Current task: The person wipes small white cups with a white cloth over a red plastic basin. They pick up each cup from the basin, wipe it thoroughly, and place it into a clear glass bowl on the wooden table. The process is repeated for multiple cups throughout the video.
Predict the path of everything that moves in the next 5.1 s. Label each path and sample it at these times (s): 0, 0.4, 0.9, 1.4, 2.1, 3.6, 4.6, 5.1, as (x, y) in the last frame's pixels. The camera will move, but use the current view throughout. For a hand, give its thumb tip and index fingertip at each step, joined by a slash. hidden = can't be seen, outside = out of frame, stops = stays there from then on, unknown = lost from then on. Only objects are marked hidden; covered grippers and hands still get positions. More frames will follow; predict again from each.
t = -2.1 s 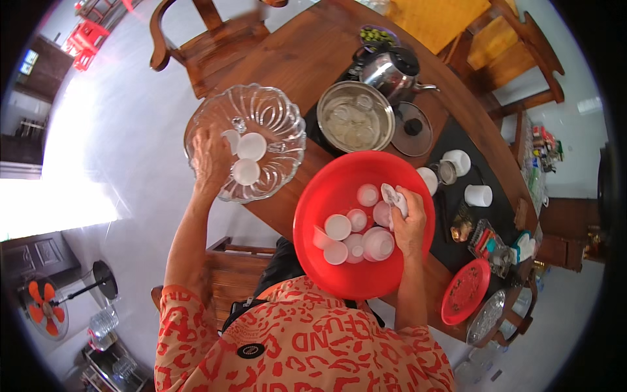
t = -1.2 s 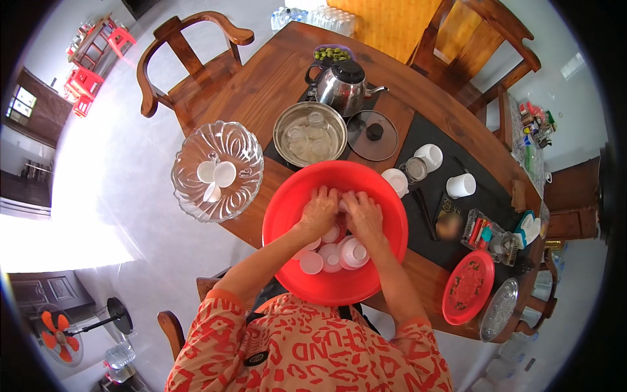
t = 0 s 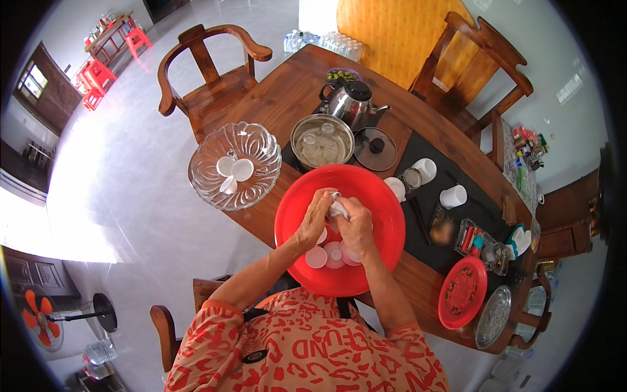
white cloth: (338, 209) (338, 203) (352, 200) (326, 214) (326, 210) (342, 190) (334, 228) (329, 210)
small white cup: (332, 199) (329, 198) (326, 201) (328, 195) (330, 193) (334, 200) (318, 202) (321, 207)
left hand: (326, 193)/(337, 192) (330, 196)/(333, 190) (318, 190)/(329, 192) (324, 194)/(336, 196) (327, 194)/(335, 194) (323, 188)/(337, 184) (315, 195)/(323, 190) (329, 200)/(335, 196)
right hand: (335, 217)/(334, 200) (335, 205)/(336, 198) (356, 208)/(357, 197) (332, 224)/(328, 205) (331, 222)/(324, 203) (346, 198)/(348, 183) (339, 233)/(335, 220) (340, 220)/(332, 202)

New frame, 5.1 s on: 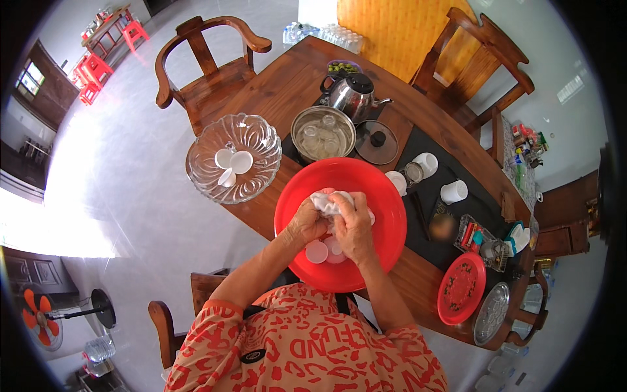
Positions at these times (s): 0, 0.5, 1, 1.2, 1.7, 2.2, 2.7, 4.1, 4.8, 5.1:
white cloth: (330, 204) (335, 205) (352, 192) (350, 202) (342, 207) (341, 214) (352, 201) (347, 206) (347, 204) (351, 193)
small white cup: (321, 201) (345, 198) (339, 205) (333, 200) (332, 194) (290, 171) (244, 163) stops
left hand: (329, 194)/(335, 190) (340, 212)/(333, 190) (337, 206)/(336, 188) (329, 193)/(335, 186) (330, 191)/(342, 189) (301, 173)/(300, 169) (245, 166)/(239, 150) (343, 208)/(340, 188) (346, 224)/(336, 184) (340, 203)/(344, 180)
right hand: (340, 214)/(333, 195) (346, 215)/(334, 200) (355, 195)/(352, 185) (354, 203)/(354, 191) (344, 210)/(340, 199) (348, 219)/(344, 207) (358, 210)/(358, 195) (352, 218)/(352, 196) (352, 211)/(347, 196) (354, 203)/(355, 185)

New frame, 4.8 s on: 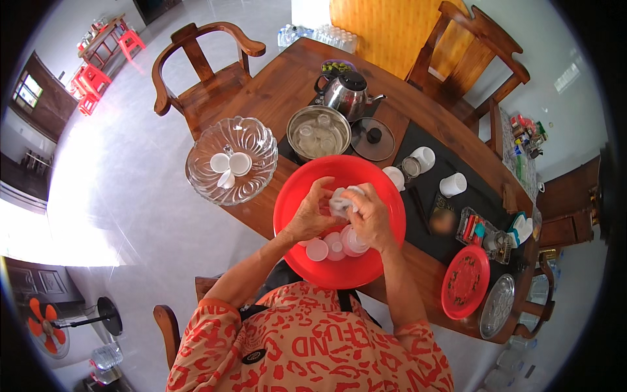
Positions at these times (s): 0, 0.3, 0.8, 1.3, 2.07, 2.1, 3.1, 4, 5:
white cloth: (345, 201) (348, 190) (347, 210) (340, 190) (336, 195) (337, 195) (334, 212) (349, 188) (349, 209)
small white cup: (336, 203) (335, 192) (333, 196) (319, 194) (330, 198) (330, 198) (318, 192) (335, 201) (335, 197)
left hand: (345, 221)/(334, 181) (338, 200)/(341, 178) (335, 205)/(340, 186) (306, 184)/(325, 184) (323, 183)/(345, 192) (323, 183)/(345, 192) (314, 185)/(322, 186) (332, 188)/(343, 193) (341, 207)/(337, 185)
right hand: (350, 208)/(344, 193) (351, 199)/(352, 182) (343, 209)/(339, 195) (337, 203)/(338, 190) (339, 205)/(339, 185) (340, 207)/(339, 188) (338, 223)/(333, 207) (351, 202)/(347, 183) (347, 223)/(341, 212)

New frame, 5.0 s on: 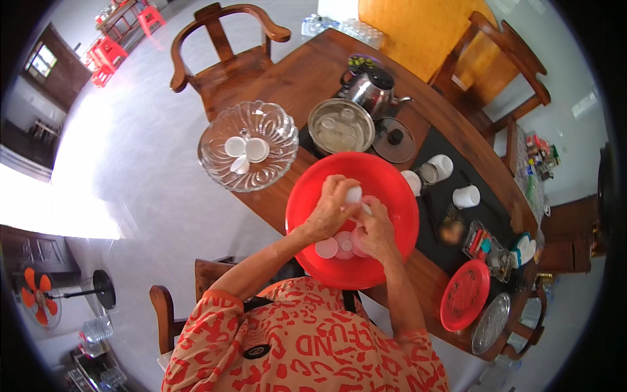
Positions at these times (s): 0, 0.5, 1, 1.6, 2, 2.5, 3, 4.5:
white cloth: (364, 209) (361, 208) (354, 208) (353, 197) (351, 196) (356, 199) (341, 201) (350, 190)
small white cup: (353, 195) (312, 176) (257, 148) stops
small white cup: (327, 222) (327, 222) (327, 222) (327, 222) (328, 223) (335, 199) stops
left hand: (357, 206)/(356, 183) (324, 189)/(315, 166) (267, 154)/(254, 142) (299, 184)/(301, 170) (327, 212)/(329, 205) (328, 193)/(325, 184) (334, 201)/(337, 193) (333, 181)/(348, 182)
right hand: (360, 223)/(356, 211) (365, 217)/(359, 204) (358, 218)/(352, 204) (356, 205)/(357, 184) (350, 214)/(343, 204) (360, 202)/(367, 189) (344, 212)/(343, 198) (349, 200)/(352, 179)

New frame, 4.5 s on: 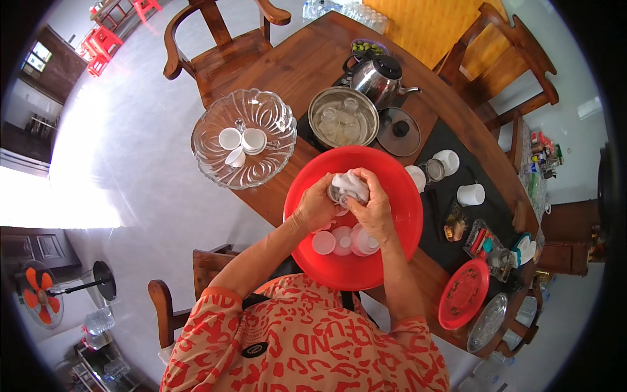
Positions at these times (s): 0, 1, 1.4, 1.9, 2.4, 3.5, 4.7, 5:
white cloth: (351, 186) (361, 184) (344, 206) (360, 182) (351, 191) (351, 198) (352, 204) (348, 219)
small white cup: (336, 193) (332, 191) (342, 187) (349, 201) (344, 197) (345, 193) (347, 201) (341, 188)
left hand: (333, 175)/(349, 176) (324, 173)/(341, 179) (334, 177)/(346, 179) (343, 187)/(357, 182) (340, 186)/(352, 183) (341, 181)/(354, 180) (346, 182)/(355, 190) (327, 167)/(346, 181)
right hand: (350, 197)/(353, 174) (362, 191)/(361, 180) (349, 220)/(349, 195) (362, 192)/(364, 169) (357, 200)/(360, 180) (360, 209)/(355, 185) (351, 215)/(352, 198) (354, 227)/(351, 212)

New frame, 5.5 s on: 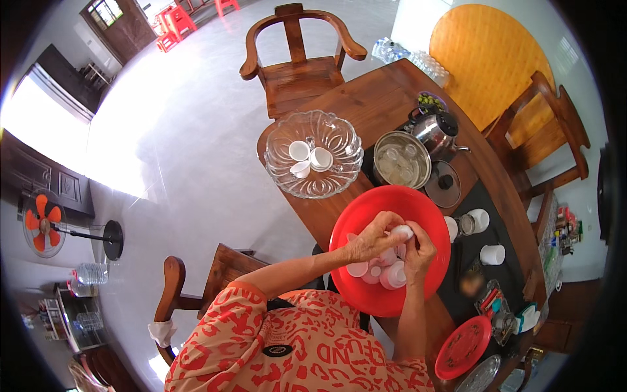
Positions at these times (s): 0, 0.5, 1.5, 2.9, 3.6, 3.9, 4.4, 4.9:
white cloth: (400, 250) (391, 239) (386, 245) (412, 216) (382, 232) (387, 225) (403, 224) (388, 235)
small white cup: (402, 233) (356, 198) (311, 176) stops
small white cup: (387, 256) (387, 256) (382, 228) (397, 226) (381, 211) (386, 216) (388, 227) (383, 224)
left hand: (403, 242)/(403, 223) (345, 197)/(352, 178) (372, 236)/(376, 232) (391, 228)/(393, 226) (372, 212)/(376, 213) (378, 217)/(387, 219) (385, 211)/(394, 216) (388, 218)/(392, 229)
right hand: (410, 234)/(409, 223) (389, 229)/(395, 212) (384, 257)/(387, 245) (408, 226)/(412, 211) (379, 237)/(382, 227) (384, 235)/(391, 219) (400, 226)/(401, 216) (381, 246)/(382, 227)

